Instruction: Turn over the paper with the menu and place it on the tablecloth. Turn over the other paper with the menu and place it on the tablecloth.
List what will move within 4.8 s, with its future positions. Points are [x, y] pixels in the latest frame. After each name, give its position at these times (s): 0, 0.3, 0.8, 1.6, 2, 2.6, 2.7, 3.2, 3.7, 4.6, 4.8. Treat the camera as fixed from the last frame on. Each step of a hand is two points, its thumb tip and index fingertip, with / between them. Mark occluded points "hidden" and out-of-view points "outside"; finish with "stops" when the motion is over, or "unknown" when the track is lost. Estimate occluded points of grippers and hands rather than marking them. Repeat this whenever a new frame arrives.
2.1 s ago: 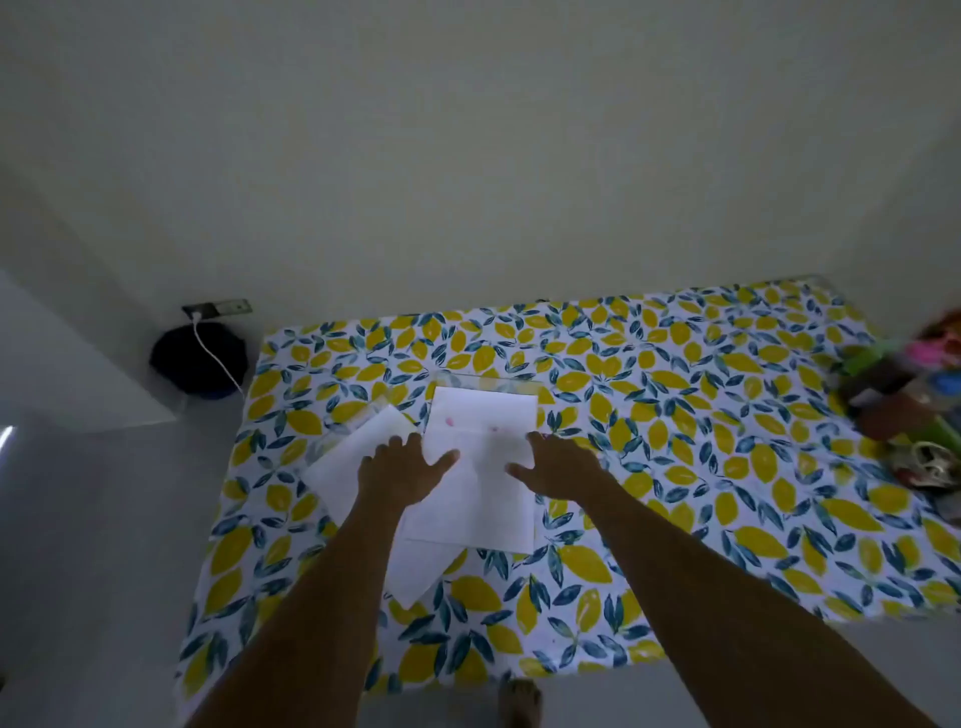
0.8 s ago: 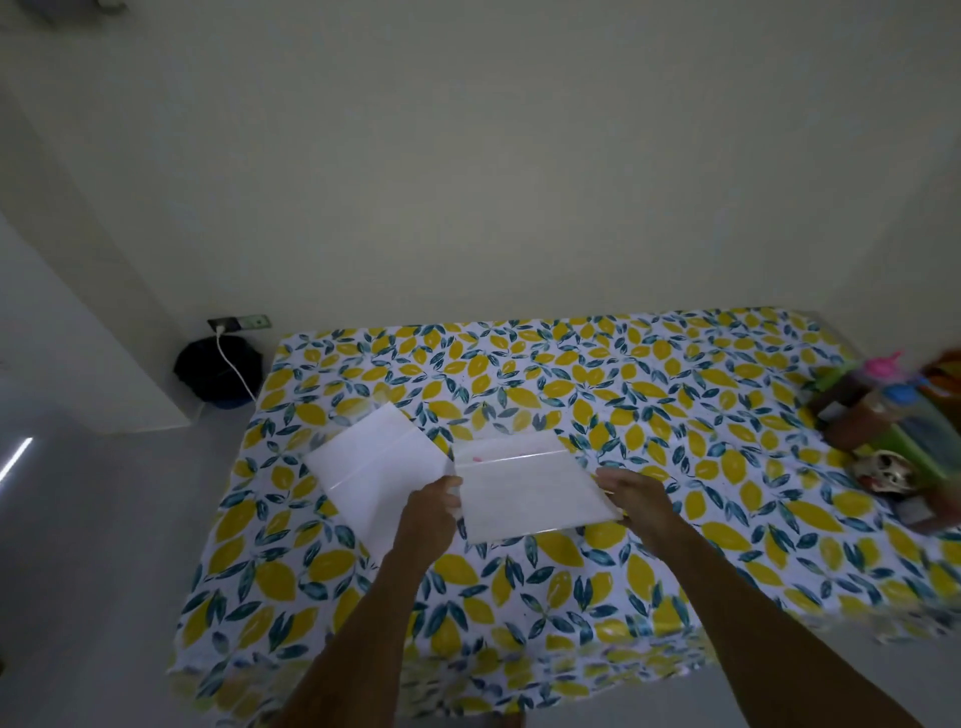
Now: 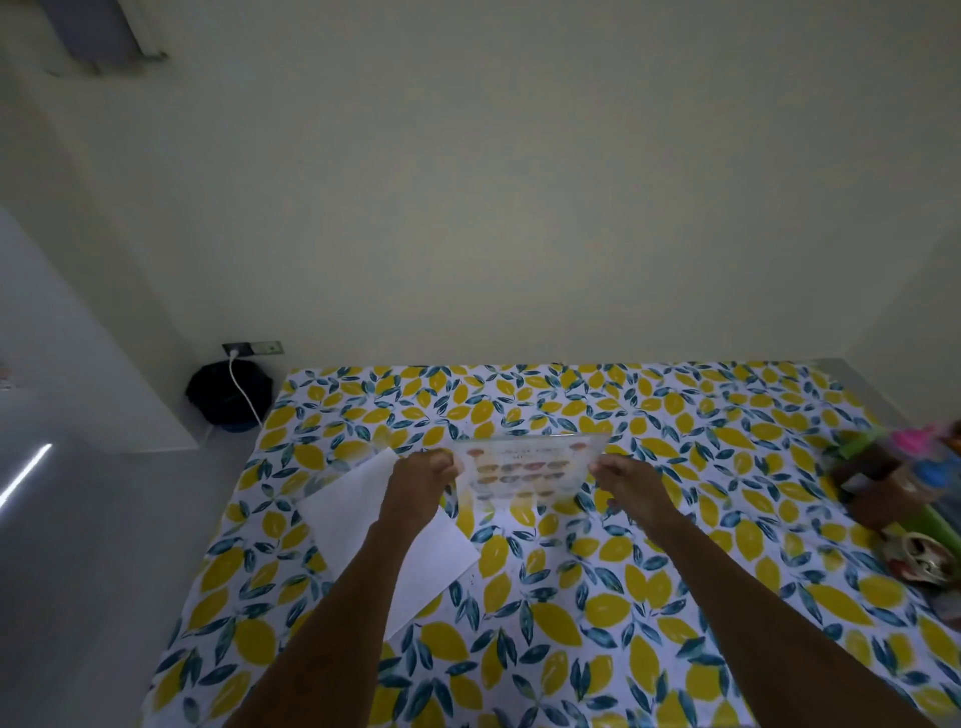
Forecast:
Chinese food menu in clear stand: [527, 467] [516, 436] stops
Thai food menu in clear stand: [386, 537] [386, 537] [386, 537] [386, 537] [386, 537] [373, 532] [375, 537] [370, 572] [369, 566] [371, 452] [369, 449]
left hand: [459, 461]/[450, 479] [455, 426]/[450, 441] [454, 421]/[449, 432] [413, 479]/[385, 467] [352, 555]/[323, 546] [342, 537]/[320, 540] [334, 537]/[317, 543] [288, 573]/[295, 575] [273, 586]/[293, 560] [303, 457]/[296, 477] [305, 453]/[297, 473]
right hand: [590, 463]/[590, 467] [575, 439]/[576, 445] [571, 432]/[572, 440] [534, 475]/[550, 465] [440, 521]/[454, 503] [414, 521]/[423, 495] [422, 521]/[426, 496] [437, 552]/[429, 541] [428, 569]/[429, 548] [437, 453]/[438, 465] [439, 451]/[438, 462]

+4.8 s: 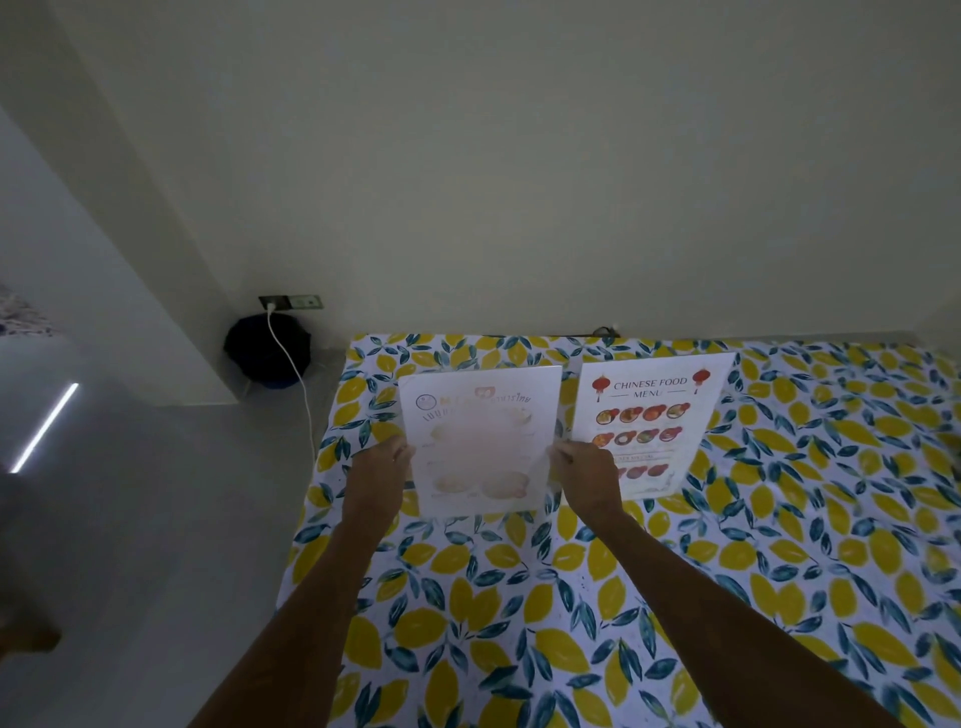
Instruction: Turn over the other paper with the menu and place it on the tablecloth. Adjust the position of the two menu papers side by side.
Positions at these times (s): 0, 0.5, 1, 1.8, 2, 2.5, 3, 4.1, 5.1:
Chinese food menu in clear stand: [643, 428] [643, 428] [643, 428] [643, 428] [643, 428] [643, 428] [632, 429] [840, 347] [928, 307]
left hand: [408, 445]/[400, 466] [409, 444]/[401, 466] [407, 445]/[402, 466] [458, 485]/[433, 460] [512, 516]/[483, 477] [609, 497]/[570, 471] [606, 465]/[565, 438] [809, 359]/[796, 363] [929, 308]/[917, 310]
right hand: [556, 447]/[552, 458] [555, 447]/[552, 461] [555, 446]/[554, 469] [575, 484]/[580, 468] [613, 511]/[618, 484] [712, 505]/[714, 477] [702, 455]/[706, 447] [940, 380]/[940, 380] outside

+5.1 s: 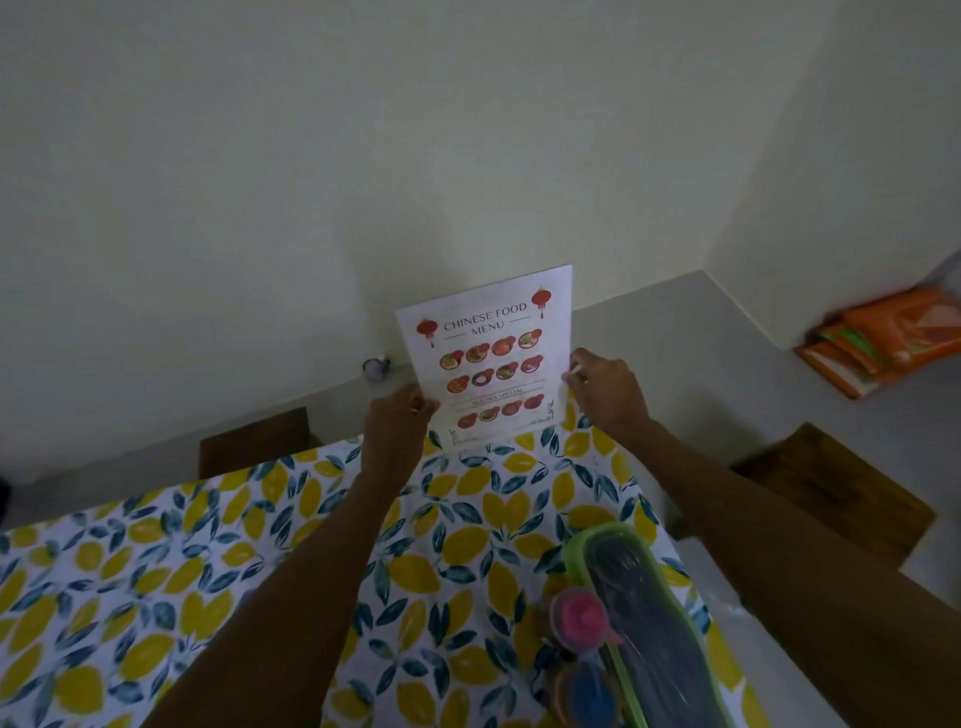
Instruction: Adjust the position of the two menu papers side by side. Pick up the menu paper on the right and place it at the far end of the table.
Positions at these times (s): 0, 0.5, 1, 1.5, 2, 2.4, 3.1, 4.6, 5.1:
left hand: [434, 401]/[429, 402] [438, 405]/[429, 415] [437, 416]/[419, 408] [341, 561]/[307, 515] outside outside outside outside outside
right hand: [565, 374]/[575, 377] [567, 380]/[573, 385] [568, 394]/[575, 383] [438, 526]/[449, 466] outside outside outside outside outside

